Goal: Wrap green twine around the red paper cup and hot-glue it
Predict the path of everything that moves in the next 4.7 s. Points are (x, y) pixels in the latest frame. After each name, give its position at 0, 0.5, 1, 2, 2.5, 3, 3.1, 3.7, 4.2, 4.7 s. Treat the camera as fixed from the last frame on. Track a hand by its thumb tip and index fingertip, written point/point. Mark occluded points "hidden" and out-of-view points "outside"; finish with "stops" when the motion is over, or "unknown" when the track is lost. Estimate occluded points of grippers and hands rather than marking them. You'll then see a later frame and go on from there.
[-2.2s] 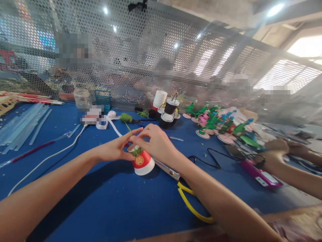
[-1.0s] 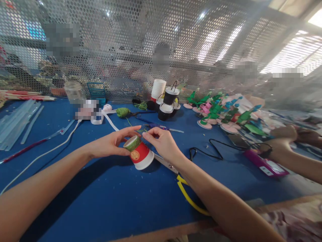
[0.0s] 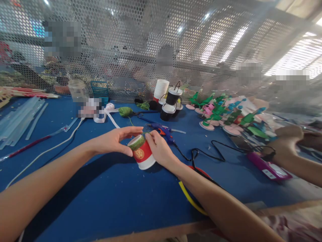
red paper cup: (142, 152) (145, 150) (144, 151) (152, 164) (149, 159) (151, 155) (150, 154) (145, 152) (143, 152) (142, 151)
blue hot glue gun: (164, 130) (164, 130) (164, 130) (164, 130) (164, 130) (159, 126) (161, 128) (180, 123) (169, 145) (168, 149)
green twine: (135, 128) (139, 125) (137, 125) (138, 133) (134, 117) (123, 122) stops
left hand: (135, 151)/(143, 129) (141, 140)/(138, 132) (144, 151)/(145, 138) (145, 168)/(149, 129) (143, 163)/(144, 123) (145, 159)/(139, 118) (145, 159)/(139, 118) (139, 155)/(132, 120) (138, 152)/(130, 119) (137, 153)/(130, 119)
right hand: (146, 134)/(149, 140) (148, 134)/(150, 138) (146, 136)/(147, 140) (128, 108)/(124, 119) (123, 91)/(121, 100) (159, 131)/(162, 133) (161, 136)/(163, 136) (169, 136)/(170, 138) (163, 155)/(162, 156) (163, 157)/(162, 158)

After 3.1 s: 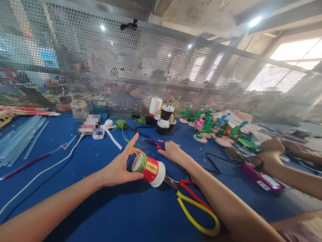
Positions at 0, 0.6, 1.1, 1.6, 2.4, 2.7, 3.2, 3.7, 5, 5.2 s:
red paper cup: (149, 169) (144, 167) (142, 167) stops
blue hot glue gun: (158, 143) (172, 141) (165, 160) (164, 163) (164, 166) (165, 166) (167, 163) (168, 161) (167, 165) (167, 167)
left hand: (144, 175)/(137, 134) (138, 171)/(131, 136) (137, 168)/(129, 135) (137, 168)/(130, 135) (136, 170)/(130, 135) (136, 171)/(132, 135) (135, 172)/(134, 136) stops
right hand: (159, 150)/(161, 150) (166, 151)/(167, 153) (161, 170)/(160, 171) stops

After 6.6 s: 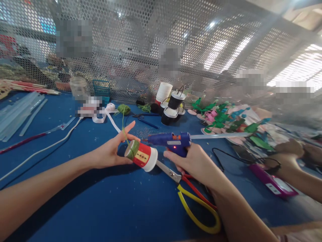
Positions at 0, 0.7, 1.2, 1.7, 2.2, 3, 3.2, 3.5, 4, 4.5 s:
red paper cup: (142, 155) (142, 157) (143, 165) (145, 163) stops
blue hot glue gun: (171, 141) (162, 131) (167, 135) stops
green twine: (123, 123) (123, 123) (125, 128) (139, 128) stops
left hand: (134, 160)/(139, 125) (134, 161)/(135, 121) (136, 166)/(138, 123) (138, 167)/(138, 126) (138, 171)/(141, 128) (135, 171)/(147, 135) (136, 178)/(146, 136) (141, 171)/(141, 132) (141, 167)/(141, 134) (141, 171)/(143, 134)
right hand: (164, 152)/(170, 158) (164, 131)/(167, 138) (128, 145)/(133, 152) (144, 139)/(152, 145) (144, 140)/(150, 147) (144, 141)/(150, 148) (145, 141)/(151, 148) (144, 144)/(150, 150) stops

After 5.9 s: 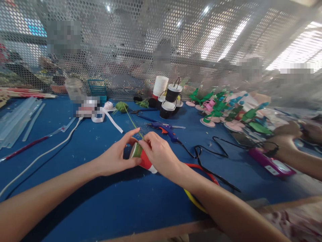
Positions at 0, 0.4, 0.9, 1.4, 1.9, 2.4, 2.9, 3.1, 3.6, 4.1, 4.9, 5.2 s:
red paper cup: (144, 158) (144, 158) (146, 158) (144, 152) (140, 148) stops
blue hot glue gun: (165, 128) (165, 128) (165, 128) (163, 123) (169, 134) (166, 147) (166, 149) (167, 148) (169, 148) (170, 143) (170, 140) (172, 126)
left hand: (140, 158)/(140, 129) (139, 158)/(141, 128) (136, 159)/(141, 145) (135, 155)/(136, 141) (132, 150)/(132, 137) (133, 150)/(133, 136) (133, 150)/(132, 138) (133, 150)/(133, 137) (132, 152)/(133, 139) stops
right hand: (142, 141)/(146, 146) (141, 139)/(143, 146) (160, 123)/(166, 128) (168, 130)/(167, 125) (160, 144)/(164, 149) (160, 154)/(159, 154) (162, 155)/(163, 160) (163, 154)/(164, 158) (163, 154)/(164, 158) (163, 152)/(170, 160) (163, 148)/(168, 155) (166, 135)/(171, 138)

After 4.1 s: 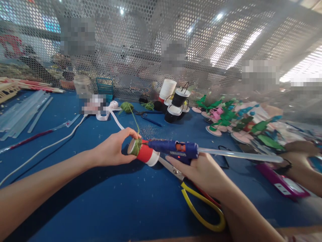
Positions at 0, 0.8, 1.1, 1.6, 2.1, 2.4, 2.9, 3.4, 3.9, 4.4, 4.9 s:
red paper cup: (144, 153) (145, 153) (144, 151) (144, 152) (146, 156) (147, 154) (150, 160) (152, 160) (151, 160) (149, 157) (145, 152)
blue hot glue gun: (176, 149) (176, 146) (178, 131) (166, 129) (173, 132) stops
green twine: (135, 122) (135, 122) (135, 122) (135, 122) (134, 119) (148, 116) (150, 119) (148, 121) (146, 124) (140, 128) (136, 123)
left hand: (135, 154)/(137, 141) (134, 156)/(139, 142) (134, 154)/(138, 140) (135, 157)/(139, 141) (135, 160)/(142, 145) (139, 159)/(141, 137) (141, 164)/(145, 143) (139, 165)/(146, 146) (140, 164)/(152, 148) (138, 162)/(148, 146) (136, 162)/(144, 139)
right hand: (167, 157)/(173, 165) (167, 153)/(172, 160) (171, 139)/(176, 143) (168, 129)/(171, 135) (136, 129)/(137, 136) (152, 122)/(153, 127) (151, 125)/(155, 129) (148, 129)/(152, 133) (145, 134)/(149, 137) (147, 132)/(147, 140) (144, 161)/(142, 144)

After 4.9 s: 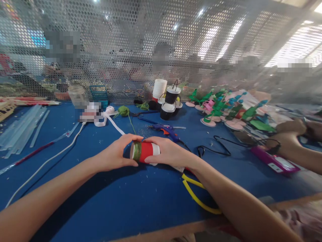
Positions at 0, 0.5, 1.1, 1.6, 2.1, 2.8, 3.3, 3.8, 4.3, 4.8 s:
red paper cup: (145, 152) (145, 153) (144, 150) (147, 155) (146, 155) (148, 160) (146, 156) (147, 162) (146, 161) (144, 154)
left hand: (138, 162)/(142, 140) (139, 163)/(141, 144) (138, 162)/(140, 139) (138, 164)/(146, 146) (142, 162)/(146, 146) (140, 164)/(148, 144) (140, 162)/(147, 141) (141, 163)/(146, 142) (142, 162)/(142, 149) (140, 156)/(135, 147)
right hand: (145, 160)/(141, 144) (144, 161)/(142, 145) (143, 159)/(141, 141) (145, 157)/(143, 145) (144, 155)/(143, 146) (143, 148)/(141, 146) (144, 150)/(142, 146) (141, 149)/(144, 151) (139, 150)/(141, 153) (170, 121)/(172, 119)

